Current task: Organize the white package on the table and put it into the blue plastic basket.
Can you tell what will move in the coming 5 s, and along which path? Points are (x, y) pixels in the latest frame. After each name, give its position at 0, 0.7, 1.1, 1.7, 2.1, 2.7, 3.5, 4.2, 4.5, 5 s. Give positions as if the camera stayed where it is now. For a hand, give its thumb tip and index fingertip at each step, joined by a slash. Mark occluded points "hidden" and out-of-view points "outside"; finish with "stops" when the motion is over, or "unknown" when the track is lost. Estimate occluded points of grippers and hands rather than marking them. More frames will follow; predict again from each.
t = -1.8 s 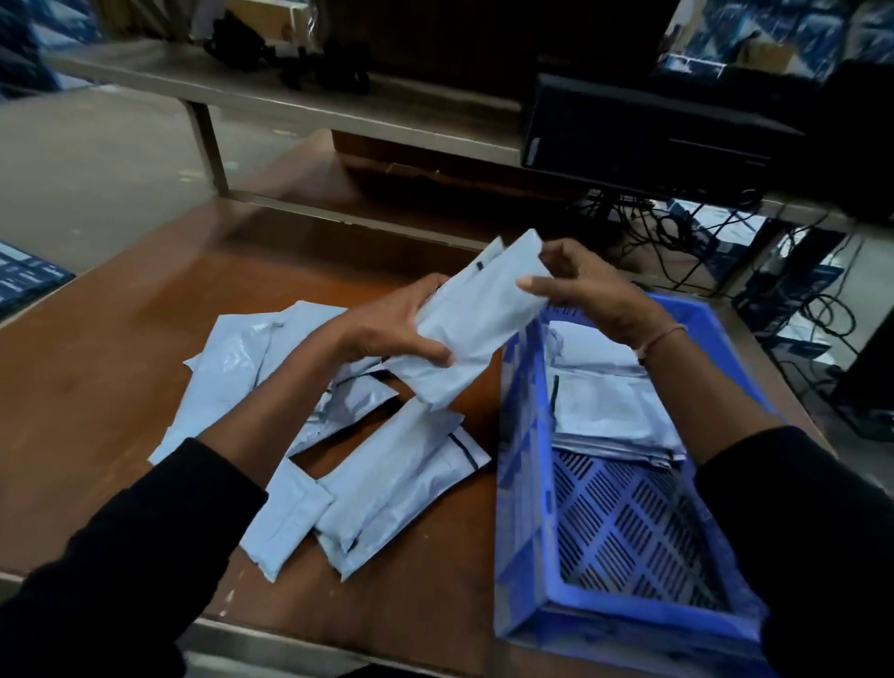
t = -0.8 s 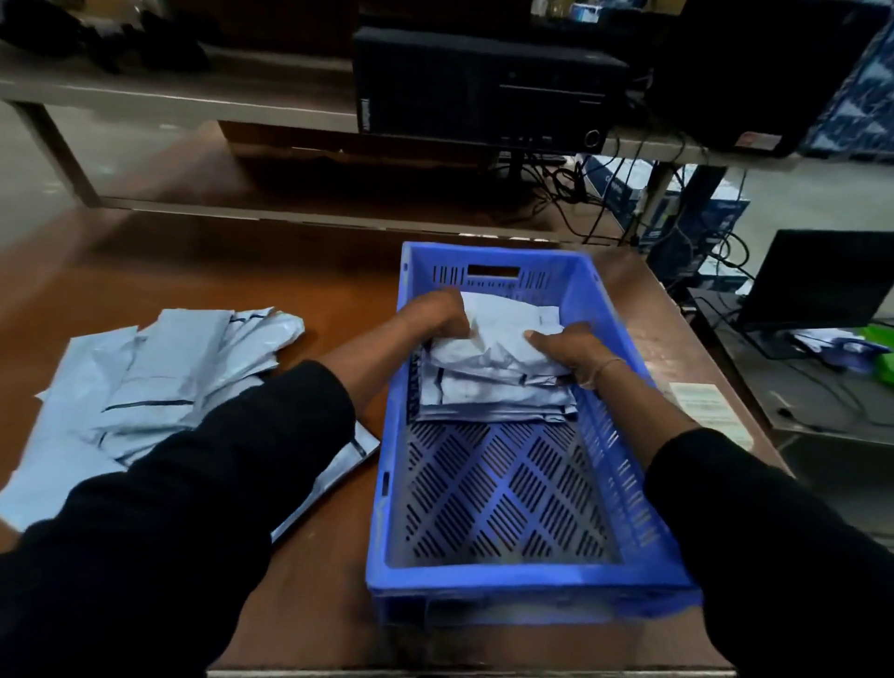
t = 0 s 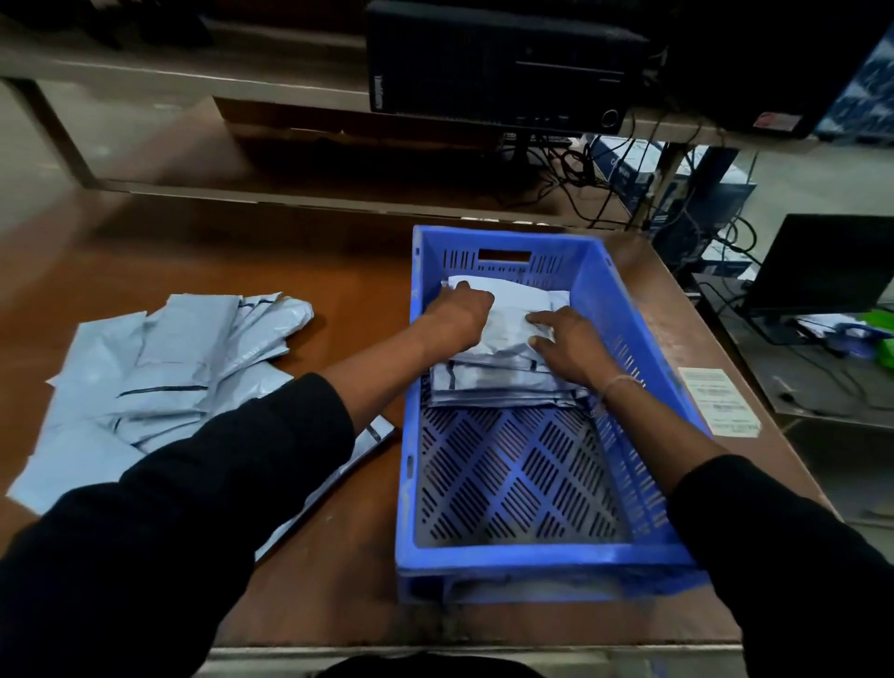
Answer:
white plastic package: (272, 454) (272, 454) (266, 450) (233, 353) (234, 342) (264, 263) hidden hidden hidden hidden
white package with black stripe: (349, 454) (349, 454) (349, 454) (330, 469) (328, 458) (311, 334) (474, 267) (514, 281) (504, 286) (506, 287)
left hand: (466, 328)/(478, 309) (289, 315)/(287, 305) (260, 380)/(256, 362) (250, 332)/(239, 320) (243, 322)/(235, 308) (243, 269)/(287, 299) (432, 265)/(427, 243) (495, 282)/(494, 268) (490, 294)/(499, 272) (488, 296)/(496, 267)
right hand: (531, 341)/(530, 320) (324, 325)/(329, 316) (312, 397)/(327, 389) (331, 404)/(353, 395) (337, 395)/(360, 386) (336, 258)/(330, 252) (531, 241)/(534, 221) (566, 271)/(596, 261) (550, 279)/(550, 269) (535, 283)/(538, 271)

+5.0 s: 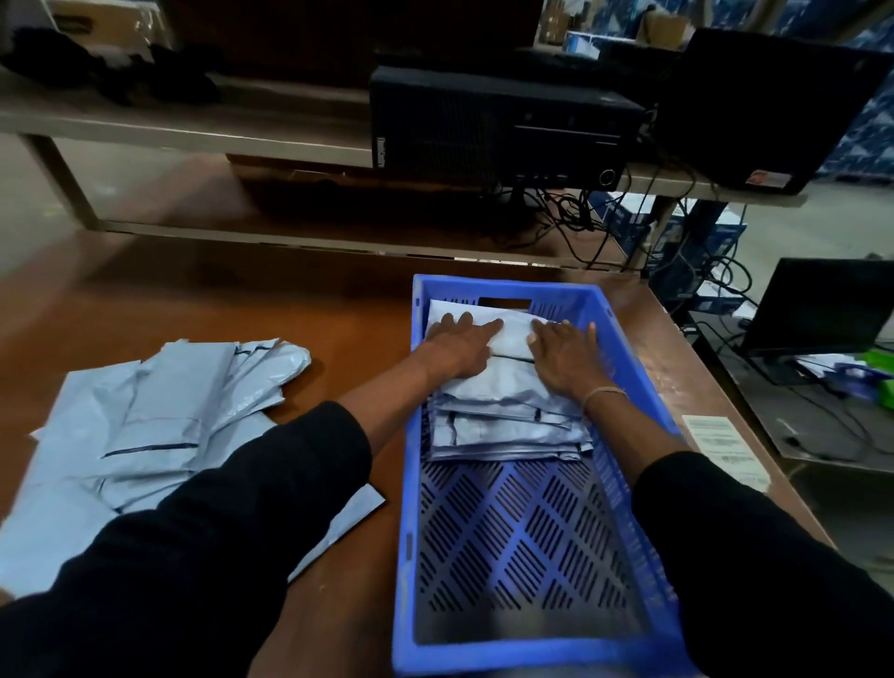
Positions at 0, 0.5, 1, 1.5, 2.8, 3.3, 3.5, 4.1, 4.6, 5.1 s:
white package with black stripe: (170, 405) (170, 405) (176, 407) (208, 372) (194, 368) (308, 312) (341, 386) hidden hidden hidden
white package with black stripe: hidden hidden hidden (131, 458) (213, 315) (350, 326) (432, 337) (541, 478) (514, 496) (514, 514)
left hand: (489, 348)/(496, 317) (334, 336)/(338, 316) (125, 392)/(146, 377) (121, 375)/(123, 382) (142, 350)/(181, 359) (326, 360)/(318, 310) (404, 371)/(418, 299) (509, 484)/(496, 456) (473, 454)/(479, 442) (490, 550)/(472, 515)
right hand: (535, 335)/(538, 320) (387, 309)/(392, 296) (207, 389)/(212, 386) (208, 366)/(204, 361) (254, 334)/(260, 315) (369, 341)/(419, 314) (467, 321)/(517, 224) (603, 464)/(600, 433) (582, 462)/(582, 441) (568, 543)/(545, 477)

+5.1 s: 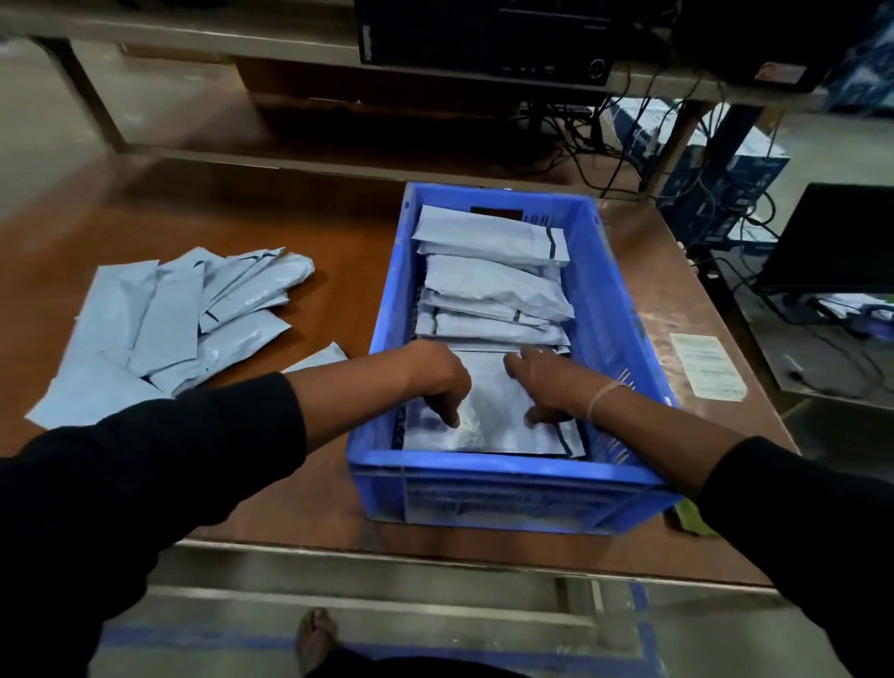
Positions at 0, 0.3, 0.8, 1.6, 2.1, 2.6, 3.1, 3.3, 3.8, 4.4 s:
white package with black stripe: (492, 405) (492, 413) (508, 379) (486, 392) stops
flat white package: (316, 359) (316, 359) (316, 359) (316, 359) (316, 359) (215, 385) (109, 316) (64, 307) (59, 279) (113, 269)
white package with black stripe: (260, 289) (260, 289) (260, 289) (260, 289) (260, 289) (260, 289) (260, 289) (268, 261) (291, 246) (250, 279)
left hand: (459, 422)/(445, 393) (442, 386)/(444, 382) (465, 411)/(471, 382) (470, 326)/(482, 293) (271, 367)/(271, 340) (281, 388)/(264, 371) (210, 318)/(213, 321) (180, 316)/(172, 307) (164, 287)/(172, 282) (229, 253)/(251, 262)
right hand: (532, 422)/(517, 368) (533, 387)/(527, 382) (538, 349)/(536, 322) (515, 351)/(497, 312) (280, 320)/(290, 322) (306, 350)/(325, 341) (264, 267)/(271, 269) (263, 275)/(277, 277) (311, 210)/(334, 206) (299, 255)/(308, 242)

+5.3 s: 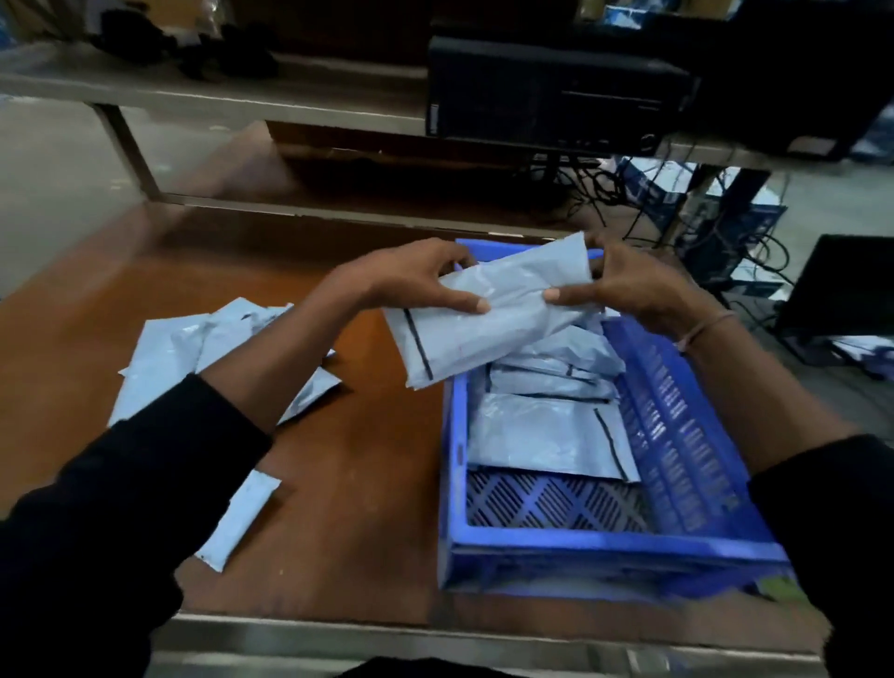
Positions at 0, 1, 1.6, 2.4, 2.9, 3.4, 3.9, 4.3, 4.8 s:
white package with black stripe: (492, 310) (559, 418) (564, 420) (555, 413) stops
puffy white package: (289, 395) (289, 395) (289, 395) (289, 395) (289, 395) (280, 397) (278, 343) (166, 347) (178, 353)
flat white package: (218, 376) (218, 376) (218, 376) (218, 376) (218, 376) (218, 376) (218, 376) (222, 391) (272, 329)
left hand: (490, 307)/(480, 277) (512, 419)/(542, 395) (527, 422)/(540, 390) (477, 319)/(470, 303) (244, 350)/(240, 344) (233, 359)/(233, 350) (270, 336)/(278, 331) (161, 332)/(155, 333) (164, 344)/(156, 339)
right hand: (546, 302)/(564, 258) (592, 416)/(590, 380) (601, 408)/(596, 386) (513, 313)/(519, 297) (304, 349)/(310, 347) (303, 373)/(312, 363) (301, 294)/(301, 288) (220, 351)/(247, 347) (284, 308)/(286, 303)

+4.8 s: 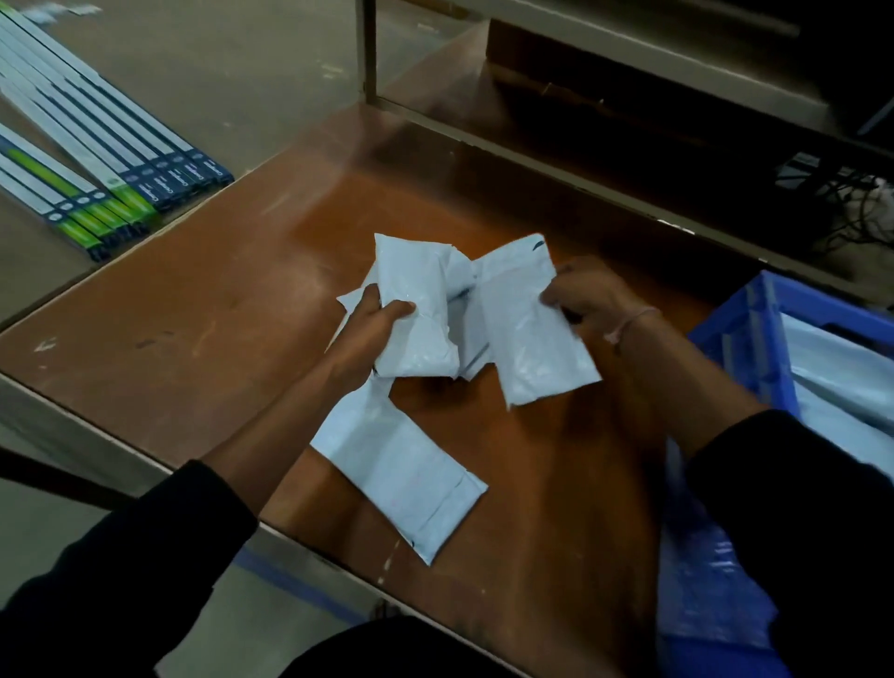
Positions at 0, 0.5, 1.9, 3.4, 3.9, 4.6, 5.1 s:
puffy white package: (415, 308) (518, 319) outside outside (829, 441) (822, 429) (806, 430)
flat white package: (531, 322) (586, 339) outside outside (883, 376) (876, 379) (867, 366)
left hand: (411, 298)/(395, 284) (563, 309)/(558, 324) outside outside (881, 474)/outside outside outside
right hand: (545, 298)/(541, 290) (611, 334)/(627, 308) outside outside outside outside outside

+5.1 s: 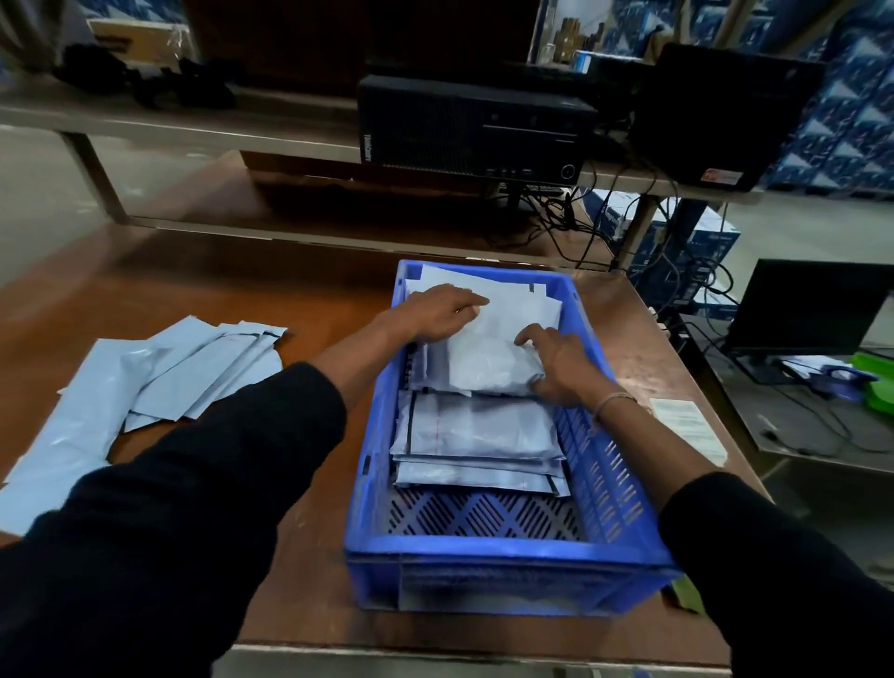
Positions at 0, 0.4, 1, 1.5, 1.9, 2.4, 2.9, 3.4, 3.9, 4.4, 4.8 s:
puffy white package: (486, 361) (477, 404) (486, 425) (486, 425) hidden hidden hidden hidden hidden hidden hidden
white package with thin black stripe: (193, 375) (193, 375) (193, 375) (193, 375) (211, 372) (235, 363) (216, 347) (173, 360) (170, 346) (166, 330) (225, 316)
white package with black stripe: (235, 369) (235, 369) (235, 369) (235, 369) (235, 369) (235, 369) (235, 369) (234, 361) (181, 338) (172, 337) (244, 315)
left hand: (473, 308)/(481, 298) (475, 326)/(475, 308) (453, 320)/(449, 286) (242, 355)/(244, 341) (160, 372)/(165, 359) (169, 339)/(161, 329) (172, 327)/(169, 318) (125, 331)/(123, 320) (134, 302)/(160, 318) (163, 324)/(152, 306) (232, 309)/(215, 281)
right hand: (531, 388)/(522, 347) (508, 442)/(511, 387) (484, 385)/(483, 342) (268, 351)/(269, 347) (205, 363)/(220, 358) (227, 336)/(230, 333) (243, 327)/(246, 332) (243, 342)/(272, 327) (217, 326)/(211, 316) (198, 313)/(219, 303) (257, 291)/(269, 285)

